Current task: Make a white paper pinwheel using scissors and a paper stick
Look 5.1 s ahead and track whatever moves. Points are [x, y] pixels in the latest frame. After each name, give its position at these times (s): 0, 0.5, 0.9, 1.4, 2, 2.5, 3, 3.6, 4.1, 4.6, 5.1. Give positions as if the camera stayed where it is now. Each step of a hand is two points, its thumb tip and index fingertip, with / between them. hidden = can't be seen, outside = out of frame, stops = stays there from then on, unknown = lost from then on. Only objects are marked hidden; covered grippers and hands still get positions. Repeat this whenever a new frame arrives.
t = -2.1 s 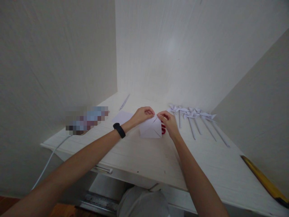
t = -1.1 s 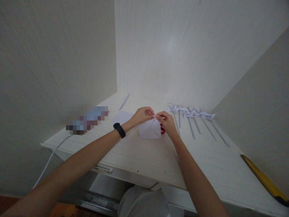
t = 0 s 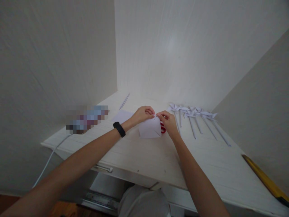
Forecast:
white paper square with diagonal slits: [150, 127] [151, 127] [151, 126] [153, 126] [154, 127] [154, 127] [153, 125] [147, 122] [149, 117] [151, 116] [151, 114]
red-handled scissors: [162, 127] [162, 127] [162, 127] [162, 127] [162, 127] [162, 127] [162, 127] [162, 127] [157, 123] [167, 111] [175, 109]
left hand: [155, 117]/[154, 115] [155, 116]/[154, 115] [155, 115]/[156, 115] [158, 113]/[156, 112] [159, 114]/[156, 112] [159, 115]/[157, 111] [160, 115]/[158, 114] [157, 113]/[156, 112] [155, 106]/[154, 106] stops
right hand: [158, 114]/[157, 117] [157, 116]/[158, 117] [157, 115]/[159, 117] [159, 114]/[159, 113] [159, 114]/[158, 114] [159, 115]/[160, 116] [160, 113]/[161, 116] [158, 117]/[158, 118] [157, 124]/[158, 124] [163, 113]/[168, 109] [168, 109]/[176, 109]

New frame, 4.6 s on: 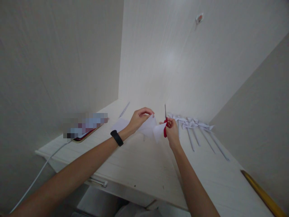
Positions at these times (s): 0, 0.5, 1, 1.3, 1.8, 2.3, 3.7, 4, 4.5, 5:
red-handled scissors: [166, 122] [173, 120] [161, 125] [160, 125] [161, 126] [161, 126] [164, 124] [162, 125] stops
right hand: [161, 123]/[167, 120] [166, 120]/[174, 121] [163, 128]/[165, 124] [162, 128]/[164, 125] [161, 129]/[164, 126] [162, 129]/[164, 126] [164, 127]/[167, 125] [162, 129]/[165, 126] stops

